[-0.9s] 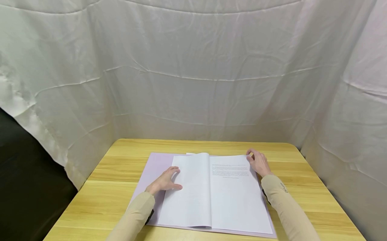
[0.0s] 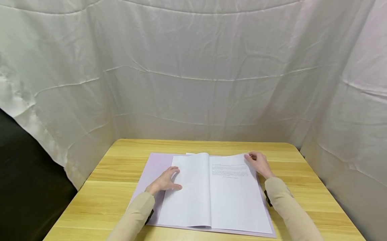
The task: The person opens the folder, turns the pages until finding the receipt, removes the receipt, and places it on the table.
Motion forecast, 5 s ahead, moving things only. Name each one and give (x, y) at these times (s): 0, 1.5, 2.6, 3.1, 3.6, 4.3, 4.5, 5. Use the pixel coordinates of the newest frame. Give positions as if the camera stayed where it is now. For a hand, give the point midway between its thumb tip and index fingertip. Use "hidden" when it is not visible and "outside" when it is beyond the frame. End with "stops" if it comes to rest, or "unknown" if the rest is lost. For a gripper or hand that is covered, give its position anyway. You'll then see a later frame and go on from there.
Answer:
white page with a short paragraph: (236, 191) (236, 188) (231, 186) (227, 185) (224, 185) (210, 181) (208, 181) (203, 181)
left hand: (183, 178) (181, 178) (187, 174) (193, 172) (198, 168) (197, 162) (195, 161) (193, 163)
right hand: (247, 156) (247, 157) (241, 155) (234, 157) (229, 159) (222, 161) (222, 161) (222, 164)

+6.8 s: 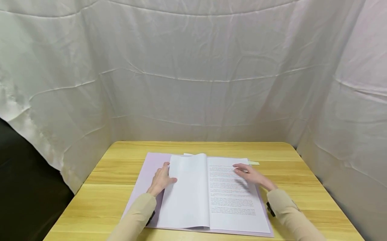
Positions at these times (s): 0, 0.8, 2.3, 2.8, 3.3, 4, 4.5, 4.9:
left hand: (174, 171) (179, 175) (183, 181) unknown
right hand: (235, 169) (239, 163) (242, 159) (244, 158) (245, 161) (244, 163) (243, 166) (242, 168)

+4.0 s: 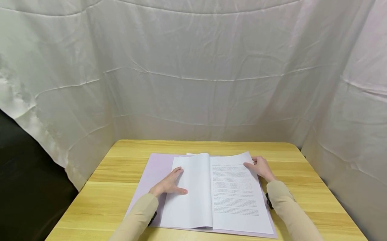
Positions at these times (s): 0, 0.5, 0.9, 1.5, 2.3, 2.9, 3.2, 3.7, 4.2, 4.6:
white page full of text: (236, 191) (236, 190) (236, 189) (237, 189) (236, 187) (233, 187) (231, 187) (227, 186) (219, 185) (209, 182)
right hand: (247, 163) (246, 166) (245, 168) (248, 169) (246, 164) (243, 161) (241, 161) (235, 162) (229, 163) (228, 165)

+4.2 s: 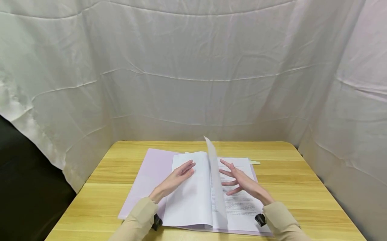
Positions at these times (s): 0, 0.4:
white page full of text: (216, 184) (207, 182)

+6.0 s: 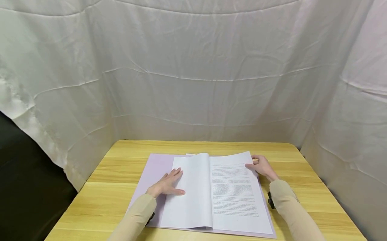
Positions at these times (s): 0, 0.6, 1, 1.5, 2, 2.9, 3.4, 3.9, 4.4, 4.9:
white page full of text: (236, 191) (236, 190) (236, 189) (236, 189) (236, 188) (236, 187) (234, 187) (231, 187) (227, 187) (224, 186)
right hand: (248, 164) (247, 166) (247, 166) (247, 168) (249, 168) (246, 166) (244, 161) (241, 159) (235, 160) (229, 161)

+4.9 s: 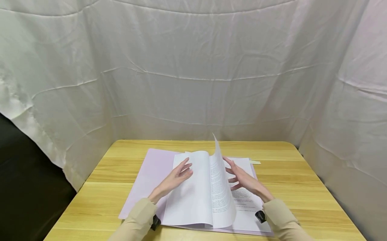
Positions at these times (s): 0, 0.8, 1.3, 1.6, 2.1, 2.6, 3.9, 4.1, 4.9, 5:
white page full of text: (222, 185) (206, 181) (203, 181) (198, 182) (191, 184) (187, 187) stops
left hand: (192, 165) (195, 164) (191, 169) (187, 168) (179, 169) (176, 171) (181, 176) (182, 177) unknown
right hand: (227, 160) (222, 163) (224, 164) (226, 165) (228, 167) (231, 166) (238, 160) (240, 160) (243, 158) (244, 158)

